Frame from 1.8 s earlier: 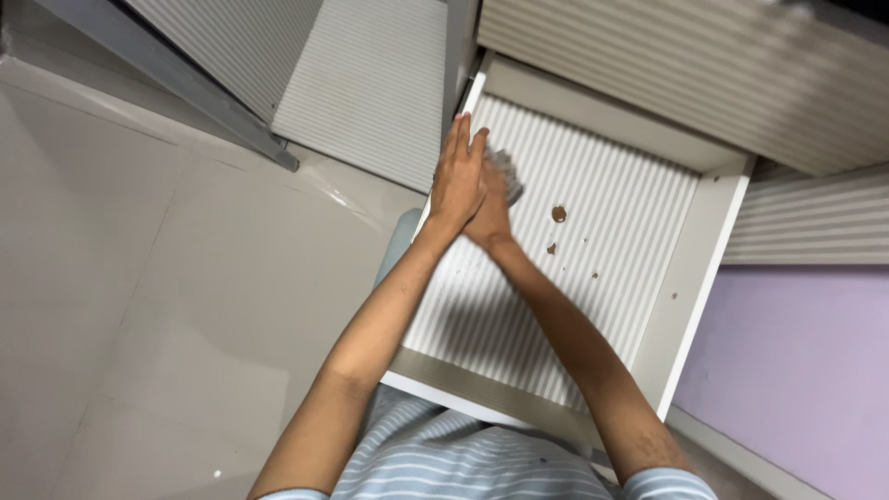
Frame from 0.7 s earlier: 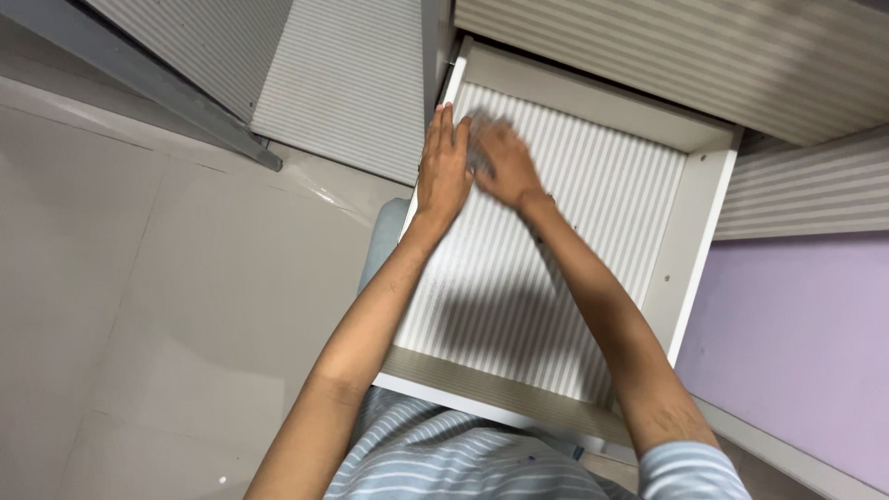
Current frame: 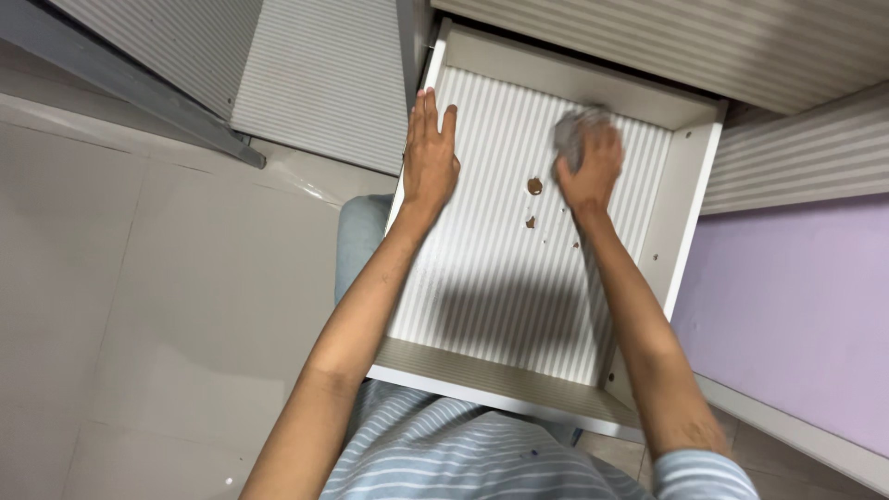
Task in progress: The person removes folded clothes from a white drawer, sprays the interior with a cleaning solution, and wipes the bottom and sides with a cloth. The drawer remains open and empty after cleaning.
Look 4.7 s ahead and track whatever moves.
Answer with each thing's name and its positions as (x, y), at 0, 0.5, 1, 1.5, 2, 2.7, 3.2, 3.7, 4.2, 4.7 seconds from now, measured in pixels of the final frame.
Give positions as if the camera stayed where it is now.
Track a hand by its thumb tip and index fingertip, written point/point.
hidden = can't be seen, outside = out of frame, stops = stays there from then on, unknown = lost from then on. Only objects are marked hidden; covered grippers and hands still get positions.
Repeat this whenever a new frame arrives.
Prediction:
grey checked cloth: (582, 135) (477, 208) (481, 91) (482, 177) (583, 215) (606, 203) (581, 335) (634, 152) (585, 277) (575, 319)
left hand: (434, 147)/(447, 107) (434, 143)/(448, 99) (436, 136)/(447, 98) (507, 196)/(488, 156) (580, 231)/(595, 188) (614, 206)/(630, 189) (598, 354)/(621, 344) (648, 178)/(671, 147) (592, 255)/(611, 238) (583, 362)/(608, 340)
right hand: (563, 159)/(580, 127) (475, 235)/(455, 204) (455, 113)/(465, 80) (560, 149)/(566, 123) (658, 192)/(657, 169) (681, 183)/(688, 155) stops

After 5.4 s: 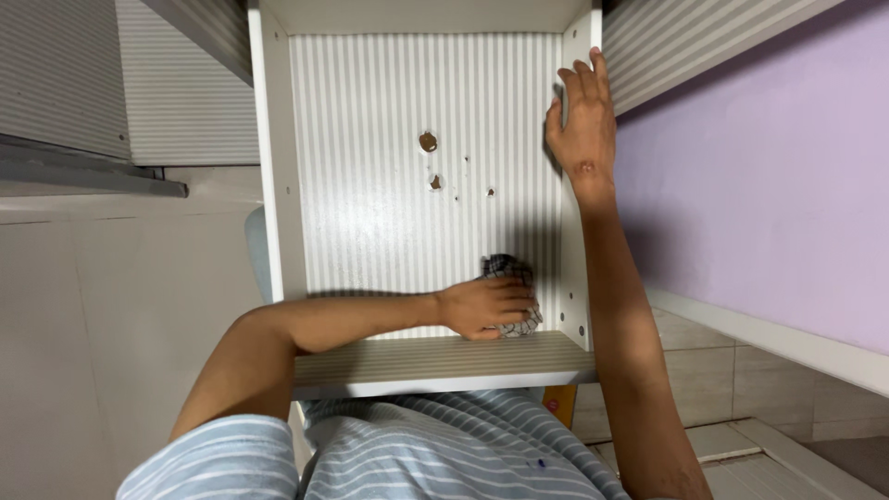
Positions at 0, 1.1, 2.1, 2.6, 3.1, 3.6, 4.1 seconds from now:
grey checked cloth: (511, 294) (465, 71) (478, 127) (454, 242) (420, 221) (375, 133) (376, 147)
left hand: (505, 335)/(527, 315) (495, 95)/(483, 45) (477, 164)/(492, 132) (465, 258)/(474, 231) (319, 88)/(314, 66) (312, 79)/(302, 61) (311, 87)/(299, 67)
right hand: (561, 100)/(564, 75) (549, 107)/(562, 56) (557, 102)/(566, 62) (473, 168)/(474, 135) (416, 256)/(408, 219) (357, 147)/(365, 107) (367, 182)/(360, 145)

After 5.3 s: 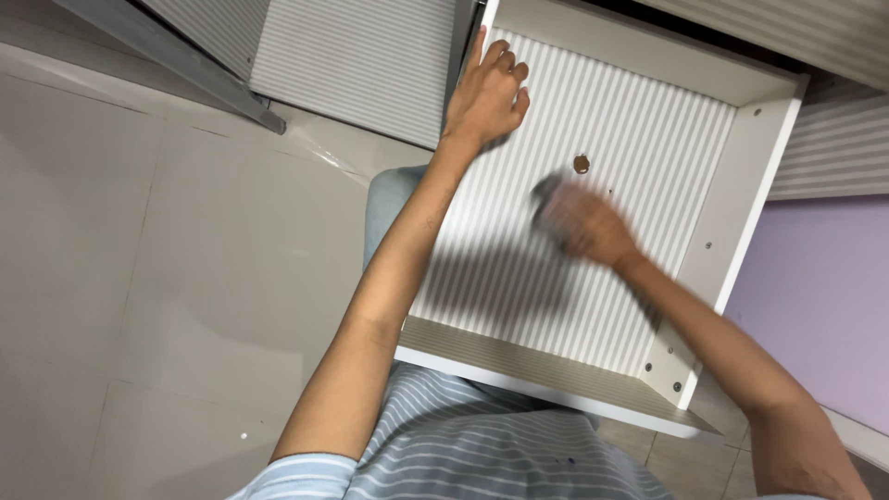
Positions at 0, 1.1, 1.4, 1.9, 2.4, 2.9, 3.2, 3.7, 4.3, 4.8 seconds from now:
grey checked cloth: (560, 211) (489, 257) (521, 280) (625, 121) (513, 240) (558, 129) (477, 223) (677, 126) (512, 225) (567, 90)
left hand: (520, 91)/(515, 78) (523, 92)/(523, 79) (526, 89)/(527, 77) (527, 87)/(528, 77) (526, 88)/(526, 77) (524, 89)/(524, 79) (524, 89)/(523, 78) (525, 88)/(523, 79) (521, 87)/(520, 77) (504, 77)/(508, 57)
right hand: (557, 234)/(555, 200) (486, 279)/(485, 241) (523, 313)/(512, 273) (593, 130)/(631, 98) (517, 269)/(499, 235) (542, 156)/(563, 117) (477, 255)/(471, 211) (648, 130)/(686, 110) (508, 261)/(511, 222) (550, 109)/(575, 67)

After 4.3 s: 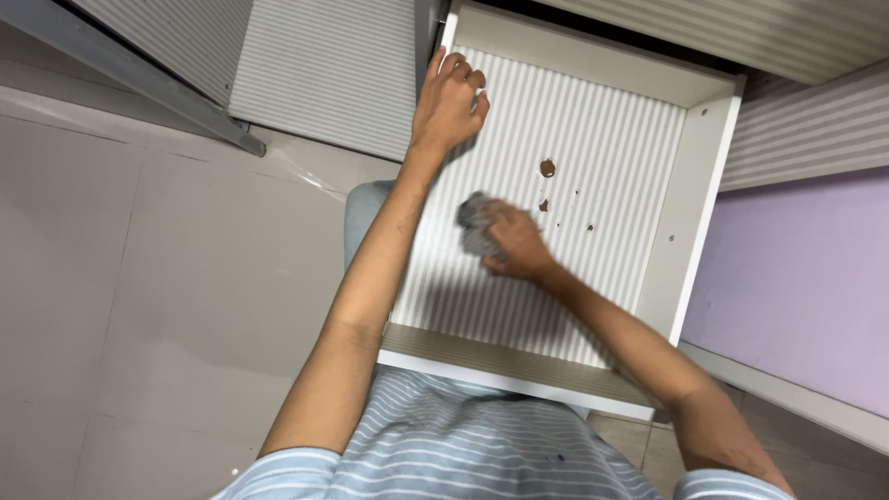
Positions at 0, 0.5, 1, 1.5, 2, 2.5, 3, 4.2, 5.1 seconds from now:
grey checked cloth: (483, 226) (526, 96) (450, 208) (635, 126) (466, 233) (591, 105) (513, 131) (633, 170) (588, 229)
left hand: (481, 95)/(478, 85) (463, 86)/(466, 67) (457, 83)/(465, 65) (460, 84)/(465, 71) (466, 84)/(470, 67) (474, 84)/(475, 70) (473, 89)/(475, 73) (477, 87)/(478, 74) (596, 212)/(598, 177)
right hand: (482, 262)/(482, 224) (512, 114)/(531, 74) (438, 236)/(438, 196) (622, 121)/(657, 105) (469, 252)/(455, 228) (576, 104)/(608, 85) (506, 153)/(514, 114) (618, 183)/(643, 151) (633, 203)/(641, 170)

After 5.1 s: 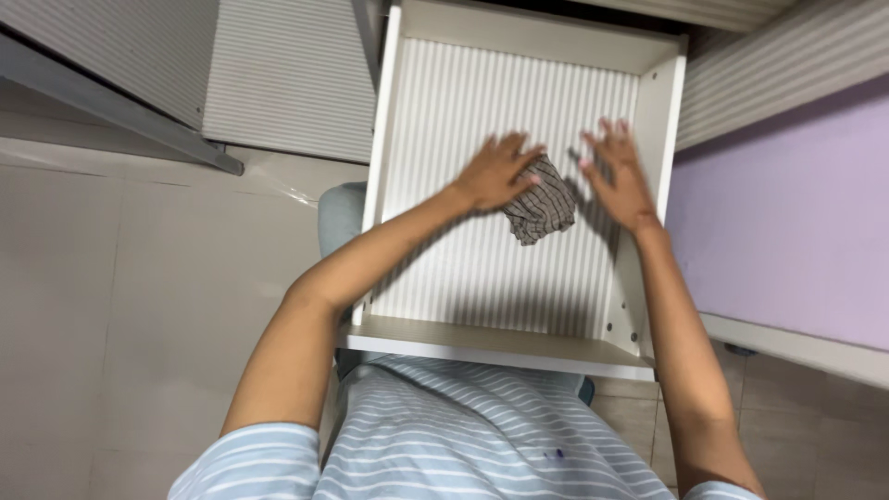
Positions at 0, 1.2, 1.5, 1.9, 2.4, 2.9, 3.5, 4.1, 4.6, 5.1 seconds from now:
grey checked cloth: (538, 200) (558, 304) (572, 196) (583, 218) (577, 104) (554, 258) (580, 207) (558, 96) (584, 187) (525, 123)
left hand: (541, 182)/(540, 148) (566, 318)/(592, 292) (578, 210)/(598, 180) (598, 247)/(602, 206) (584, 135)/(597, 93) (551, 292)/(566, 269) (603, 240)/(610, 205) (585, 111)/(586, 72) (599, 209)/(616, 181) (548, 144)/(555, 107)
right hand: (573, 168)/(578, 135) (636, 159)/(632, 140) (635, 161)/(629, 147) (635, 158)/(630, 146) (632, 159)/(628, 144) (636, 160)/(633, 147) (634, 160)/(631, 148) stops

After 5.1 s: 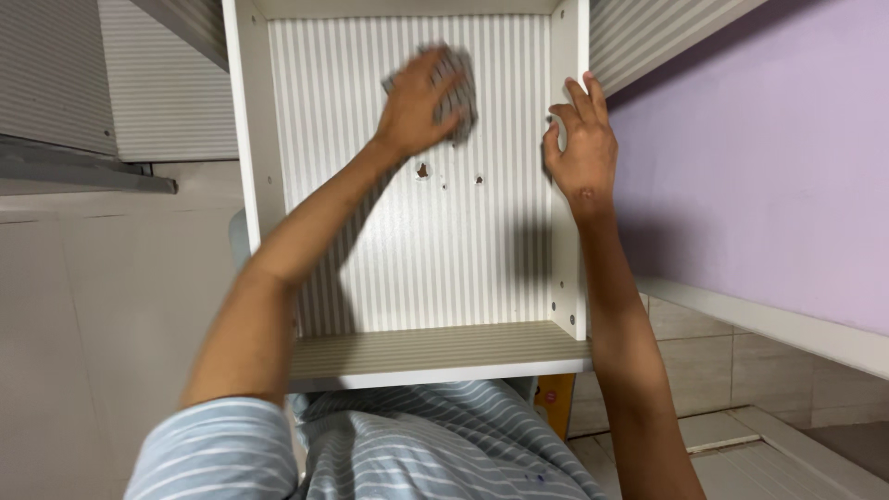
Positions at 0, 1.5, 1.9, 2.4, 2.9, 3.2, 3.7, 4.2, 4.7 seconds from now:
grey checked cloth: (435, 94) (399, 84) (488, 240) (391, 80) (499, 280) (448, 160) (491, 235) (430, 101) (507, 249)
left hand: (464, 115)/(464, 71) (425, 89)/(410, 48) (519, 266)/(528, 260) (424, 92)/(396, 43) (492, 319)/(523, 295) (450, 195)/(471, 154) (506, 269)/(513, 240) (446, 132)/(451, 80) (516, 283)/(538, 252)

